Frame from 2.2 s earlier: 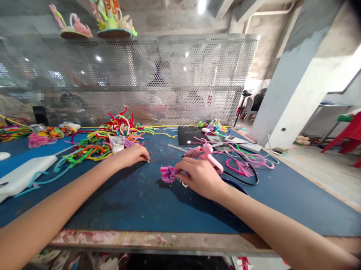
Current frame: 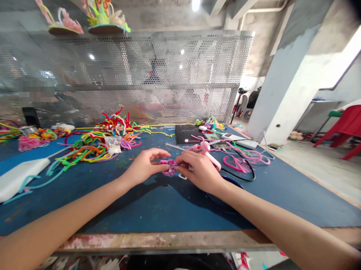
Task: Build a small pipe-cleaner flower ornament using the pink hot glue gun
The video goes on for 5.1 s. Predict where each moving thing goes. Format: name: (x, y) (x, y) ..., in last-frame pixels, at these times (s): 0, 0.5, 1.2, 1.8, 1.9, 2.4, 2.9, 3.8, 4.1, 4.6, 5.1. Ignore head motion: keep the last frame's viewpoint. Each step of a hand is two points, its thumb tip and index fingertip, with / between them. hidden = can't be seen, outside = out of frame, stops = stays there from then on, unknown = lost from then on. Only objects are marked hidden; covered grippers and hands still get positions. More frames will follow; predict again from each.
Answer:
pink and purple pipe-cleaner flower with white loop: (170, 167) (170, 163) (173, 160) (169, 165) (169, 164) (171, 155) (169, 157) (169, 155) (169, 155) (172, 156) (172, 164)
small blue pipe-cleaner piece: hidden (166, 183) (168, 172) (170, 162) (170, 162) (170, 156) hidden hidden (169, 156) (172, 156) (173, 164)
left hand: (171, 167)/(170, 158) (166, 157)/(164, 168) (167, 152)/(166, 156) (175, 161)/(173, 157) (175, 161)/(173, 157) (175, 159)/(175, 150) (173, 160)/(174, 162) (173, 158)/(173, 159) (173, 160)/(173, 153) (169, 159)/(168, 150) (169, 165)/(175, 159)
right hand: (177, 167)/(176, 166) (179, 164)/(179, 163) (181, 161)/(180, 161) (177, 164)/(176, 163) (177, 164)/(176, 164) (179, 160)/(179, 159) (177, 165)/(175, 162) (175, 163)/(176, 159) (176, 160)/(176, 160) (178, 159)/(177, 159) (178, 168)/(175, 170)

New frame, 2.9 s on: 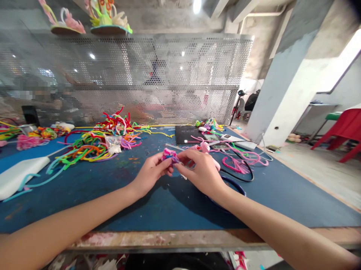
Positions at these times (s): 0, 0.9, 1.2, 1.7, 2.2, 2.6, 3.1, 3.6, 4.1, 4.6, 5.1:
pink and purple pipe-cleaner flower with white loop: (170, 157) (170, 154) (170, 155) (173, 156) (173, 164) (174, 159) (171, 160) (175, 166) (176, 156) (175, 157) (173, 179)
small blue pipe-cleaner piece: hidden hidden (170, 155) (173, 156) (174, 163) (173, 160) hidden hidden hidden hidden hidden
left hand: (174, 160)/(174, 161) (174, 158)/(174, 158) (174, 160)/(174, 153) (170, 159)/(169, 149) (170, 164)/(176, 158) (173, 158)/(173, 152) (175, 162)/(173, 155) (176, 165)/(175, 159) (174, 163)/(173, 149) (174, 160)/(175, 153) (175, 177)/(173, 172)
right hand: (178, 164)/(176, 162) (176, 162)/(177, 159) (177, 160)/(177, 160) (179, 159)/(178, 158) (179, 167)/(176, 169) (181, 162)/(176, 160) (178, 165)/(177, 166) (175, 163)/(171, 154) (180, 153)/(184, 155) (175, 160)/(175, 161) (177, 181)/(181, 181)

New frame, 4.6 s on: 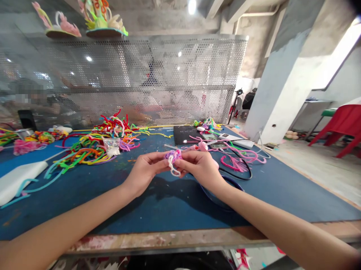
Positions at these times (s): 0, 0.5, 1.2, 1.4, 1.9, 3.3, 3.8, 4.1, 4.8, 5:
pink and purple pipe-cleaner flower with white loop: (173, 157) (171, 179) (172, 162) (172, 169) (173, 181) (168, 164) (170, 156) (170, 161) (170, 183) (169, 185)
left hand: (172, 160)/(173, 153) (173, 178)/(171, 173) (167, 166)/(169, 157) (165, 171)/(170, 163) (164, 182)/(171, 176) (173, 172)/(174, 158) (169, 161)/(166, 153) (167, 158)/(168, 153) (171, 177)/(174, 176) (171, 181)/(174, 183)
right hand: (173, 161)/(172, 162) (175, 181)/(179, 182) (179, 166)/(174, 157) (180, 174)/(173, 162) (182, 183)/(172, 180) (177, 169)/(171, 166) (177, 165)/(177, 166) (176, 168)/(171, 153) (174, 194)/(175, 189) (174, 193)/(175, 190)

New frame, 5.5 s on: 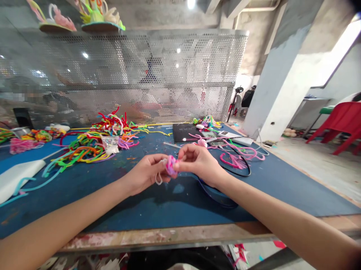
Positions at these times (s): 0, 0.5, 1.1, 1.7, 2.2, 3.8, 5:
pink and purple pipe-cleaner flower with white loop: (171, 166) (169, 159) (171, 153) (172, 157) (168, 159) (160, 149) (172, 160)
left hand: (171, 164)/(175, 165) (166, 156)/(167, 150) (168, 157)/(164, 151) (165, 166)/(165, 155) (169, 166)/(164, 161) (156, 149)/(160, 146) (170, 167)/(173, 152)
right hand: (172, 172)/(179, 161) (175, 163)/(172, 159) (174, 160)/(174, 153) (178, 166)/(175, 156) (177, 163)/(176, 164) (194, 155)/(198, 149) (170, 160)/(173, 162)

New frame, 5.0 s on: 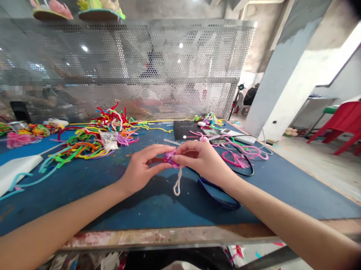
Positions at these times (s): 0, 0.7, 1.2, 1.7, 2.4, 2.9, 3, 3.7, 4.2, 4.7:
pink and purple pipe-cleaner flower with white loop: (173, 158) (174, 164) (167, 153) (159, 147) (156, 145) (156, 148) (156, 148) (159, 147) (160, 148) (160, 144)
pink hot glue gun: (204, 140) (204, 140) (204, 140) (204, 148) (203, 158) (205, 165) (208, 166) (206, 148) (204, 148) (209, 145)
left hand: (171, 165)/(174, 150) (173, 164)/(177, 160) (163, 149)/(165, 146) (157, 151)/(157, 140) (156, 151)/(153, 139) (161, 156)/(151, 146) (161, 157)/(151, 147) (163, 155)/(157, 144) (163, 153)/(162, 145) (160, 147)/(159, 138)
right hand: (171, 158)/(174, 159) (176, 160)/(179, 167) (204, 137)/(205, 133) unknown

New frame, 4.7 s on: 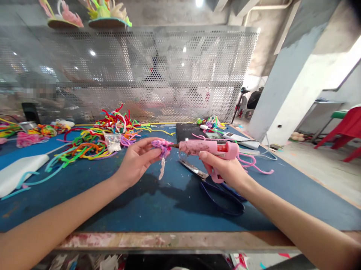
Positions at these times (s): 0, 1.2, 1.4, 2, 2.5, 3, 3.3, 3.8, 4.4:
pink hot glue gun: (212, 149) (207, 161) (208, 166) (212, 170) (207, 171) (211, 161) (206, 170) (207, 167) (212, 171)
left hand: (163, 150)/(162, 141) (160, 148)/(163, 141) (159, 149)/(163, 143) (161, 147)/(165, 143) (164, 151)/(169, 140) (166, 155)/(167, 139) (167, 154)/(166, 138) (167, 159)/(165, 136) (168, 163)/(165, 140)
right hand: (196, 151)/(189, 156) (192, 169)/(202, 168) (192, 171)/(205, 170) (197, 175)/(204, 165) (195, 174)/(202, 167) (195, 167)/(202, 165) (192, 176)/(199, 166) (192, 178)/(199, 167) (193, 175)/(206, 177)

